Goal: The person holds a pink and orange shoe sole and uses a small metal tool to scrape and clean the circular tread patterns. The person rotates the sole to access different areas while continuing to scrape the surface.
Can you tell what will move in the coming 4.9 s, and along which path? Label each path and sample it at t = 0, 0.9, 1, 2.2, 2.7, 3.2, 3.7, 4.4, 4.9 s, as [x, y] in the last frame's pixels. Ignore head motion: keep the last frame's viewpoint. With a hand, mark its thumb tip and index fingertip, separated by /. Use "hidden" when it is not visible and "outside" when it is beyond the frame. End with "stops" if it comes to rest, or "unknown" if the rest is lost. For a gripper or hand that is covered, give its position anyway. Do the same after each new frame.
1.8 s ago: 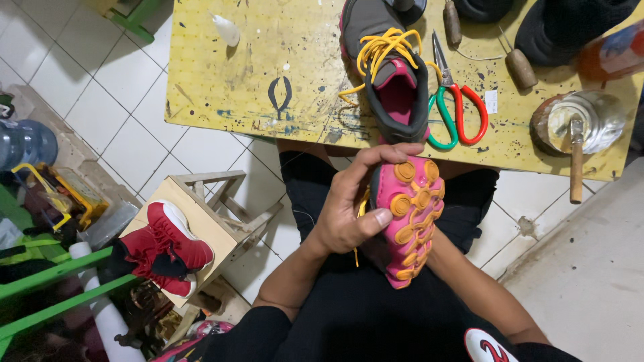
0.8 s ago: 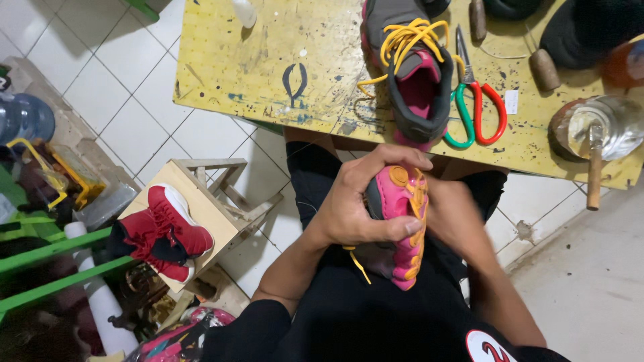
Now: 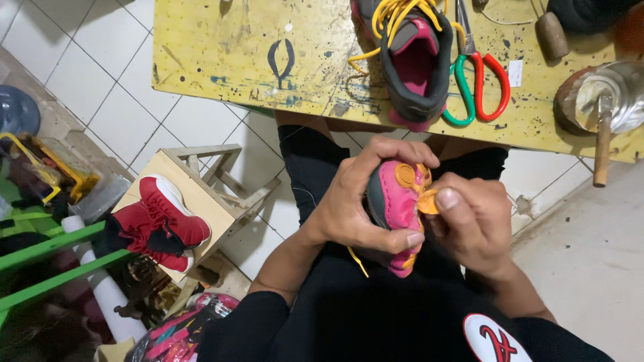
sneaker with pink and orange sole: [399, 211] [410, 205] [410, 206] [405, 201] [415, 195] [414, 200] [410, 200] stops
left hand: [422, 237]/[415, 162] [423, 206]/[425, 140] [420, 209]/[425, 145] [401, 206]/[410, 140] [394, 177]/[394, 145] [397, 180]/[388, 153] [375, 168]/[386, 156] [386, 184]/[381, 152] [387, 176]/[380, 160]
right hand: [441, 190]/[434, 220] [435, 181]/[433, 180] [441, 178]/[435, 187] [426, 186]/[436, 193] [425, 182]/[445, 187] [410, 192]/[434, 196] [412, 186]/[435, 200] [409, 189]/[434, 200] [413, 184]/[434, 199]

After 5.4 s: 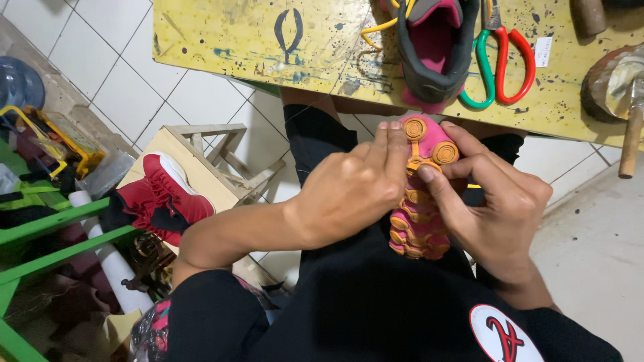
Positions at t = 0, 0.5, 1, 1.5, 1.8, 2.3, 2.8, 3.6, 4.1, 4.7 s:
sneaker with pink and orange sole: [421, 187] [415, 188] [420, 177] [387, 183] [380, 182] [379, 178] [384, 183] [383, 179] [391, 182] [393, 185]
wooden-handled metal awl: [590, 15] [590, 15] [590, 15] outside [573, 6] [463, 162] [468, 177] [459, 173] [469, 173] [474, 171]
left hand: [385, 156]/[398, 128] [397, 155]/[394, 138] [426, 174]/[422, 99] [413, 177]/[412, 120] [411, 176]/[413, 118] [415, 172]/[416, 116] [423, 180]/[427, 124] [421, 175]/[420, 117] [428, 176]/[428, 119] [432, 179]/[434, 121]
right hand: [427, 162]/[447, 178] [422, 159]/[439, 178] [435, 159]/[453, 170] [588, 15]/[598, 4] [566, 23]/outside [456, 172]/[457, 155] [473, 191]/[436, 160] [458, 179]/[424, 155] [481, 187]/[433, 158] [478, 193]/[442, 163]

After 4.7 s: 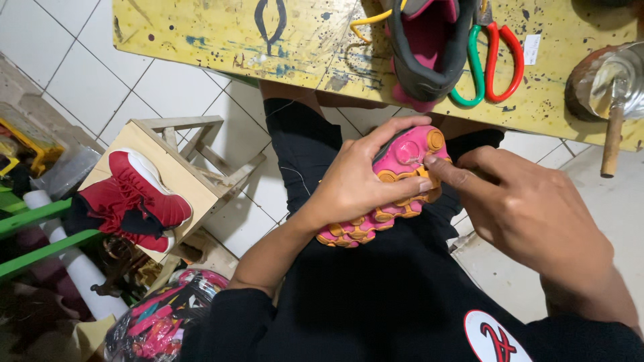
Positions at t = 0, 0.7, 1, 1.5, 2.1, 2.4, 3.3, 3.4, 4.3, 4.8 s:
wooden-handled metal awl: [468, 174] [455, 176] [465, 171] [468, 170] [463, 165] [460, 169] [476, 178] [474, 174] [458, 165] [466, 163]
left hand: [428, 184]/[430, 123] [422, 173]/[422, 111] [422, 180]/[423, 116] [427, 183]/[427, 118] [424, 181]/[425, 120] [422, 180]/[423, 120] [433, 194]/[440, 132] [433, 194]/[438, 129] [426, 180]/[431, 122] [431, 185]/[437, 126]
right hand: [470, 194]/[434, 165] [453, 175]/[430, 154] [467, 168]/[430, 155] [466, 169]/[430, 159] [460, 164]/[423, 156] [460, 159]/[423, 154] [470, 175]/[437, 167] [466, 170]/[435, 166] [445, 165]/[423, 154] [466, 169]/[437, 158]

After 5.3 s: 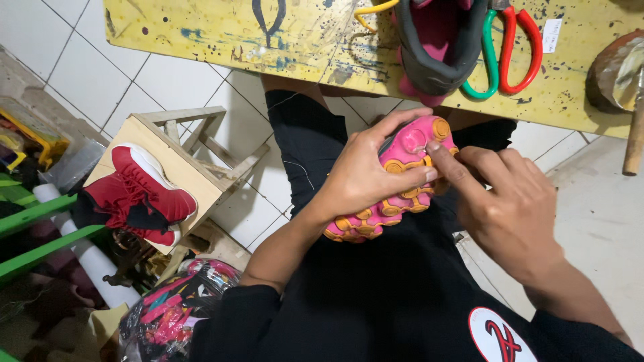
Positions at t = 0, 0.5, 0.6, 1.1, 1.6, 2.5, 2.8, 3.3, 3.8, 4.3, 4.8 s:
sneaker with pink and orange sole: [397, 183] [399, 182] [399, 181] [403, 191] [419, 182] [397, 178] [395, 179] [398, 175] [397, 190] [375, 190] [391, 187]
wooden-handled metal awl: [471, 172] [464, 170] [464, 170] [468, 168] [483, 144] [449, 153] [446, 152] [463, 139] [422, 117] [436, 193] [427, 210]
left hand: [433, 174]/[433, 114] [433, 172]/[432, 115] [432, 173]/[430, 115] [443, 190]/[449, 131] [440, 200]/[443, 123] [377, 162]/[379, 149] [386, 162]/[378, 152] [379, 147]/[382, 140] [402, 211]/[409, 150] [385, 249]/[364, 177] [401, 232]/[376, 192]
right hand: [476, 170]/[434, 148] [455, 163]/[434, 147] [450, 165]/[434, 146] [461, 162]/[464, 143] [450, 181]/[467, 151] [390, 180]/[446, 149] [390, 180]/[444, 147] [410, 171]/[455, 138] [427, 170]/[412, 118] [416, 178]/[412, 176] [400, 196]/[399, 191]

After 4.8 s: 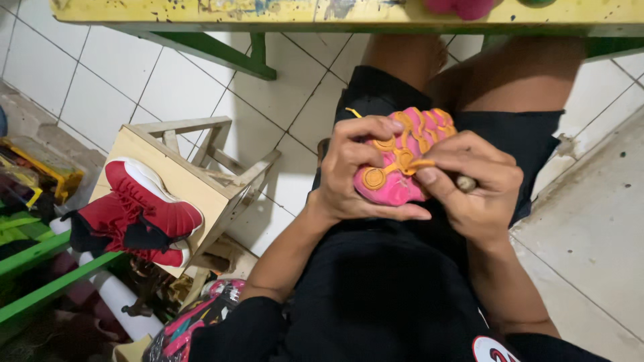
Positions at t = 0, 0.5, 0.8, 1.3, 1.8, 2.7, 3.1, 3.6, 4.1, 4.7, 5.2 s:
sneaker with pink and orange sole: [404, 156] [399, 152] [407, 155] [411, 158] [418, 162] [414, 160] [411, 160] [402, 150] [454, 120] [462, 124] [464, 124]
wooden-handled metal awl: [461, 181] [449, 171] [436, 224] [438, 230] [450, 231] [433, 227] [427, 219] [435, 194] [505, 198] [505, 199] [513, 215]
left hand: [426, 217]/[383, 165] [410, 203]/[410, 158] [411, 204]/[409, 166] [409, 213]/[412, 172] [412, 222]/[408, 172] [414, 211]/[404, 164] [414, 209]/[399, 160] [418, 186]/[389, 138] [472, 174]/[463, 135] [464, 180]/[463, 157] [467, 182]/[472, 164]
right hand: [418, 167]/[417, 160] [425, 175]/[432, 134] [420, 214]/[411, 197] [427, 223]/[411, 201] [438, 230]/[416, 201] [421, 210]/[412, 197] [419, 207]/[412, 189] [426, 178]/[414, 161] [475, 168]/[474, 156] [482, 173]/[477, 177] [484, 186]/[484, 181]

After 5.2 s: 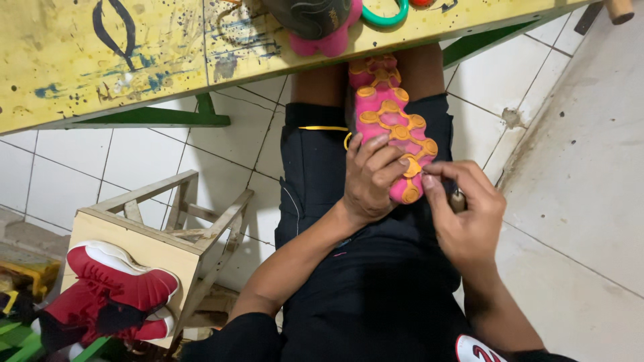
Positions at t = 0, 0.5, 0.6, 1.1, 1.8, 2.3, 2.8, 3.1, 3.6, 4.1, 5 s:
sneaker with pink and orange sole: [390, 128] [391, 126] [390, 126] [377, 129] [370, 128] [368, 128] [360, 124] [358, 124] [361, 127] [359, 124] [370, 126]
wooden-handled metal awl: [456, 196] [449, 195] [449, 194] [439, 200] [429, 186] [424, 181] [409, 177] [410, 178] [411, 185] [411, 177] [414, 177]
left hand: [410, 177]/[409, 160] [412, 193]/[416, 173] [411, 193]/[415, 173] [385, 187]/[383, 169] [390, 190]/[359, 165] [393, 195]/[358, 165] [388, 179]/[349, 159] [380, 163]/[352, 153] [389, 186]/[346, 159] [387, 171]/[347, 156] [386, 188]/[367, 165]
right hand: [424, 177]/[423, 173] [419, 184]/[424, 179] [418, 183]/[421, 179] [413, 192]/[402, 181] [403, 180]/[391, 171] [394, 177]/[393, 174] [382, 174]/[382, 172] [387, 169]/[377, 168] [387, 177]/[384, 176] [383, 171]/[384, 176] [384, 179]/[416, 185]

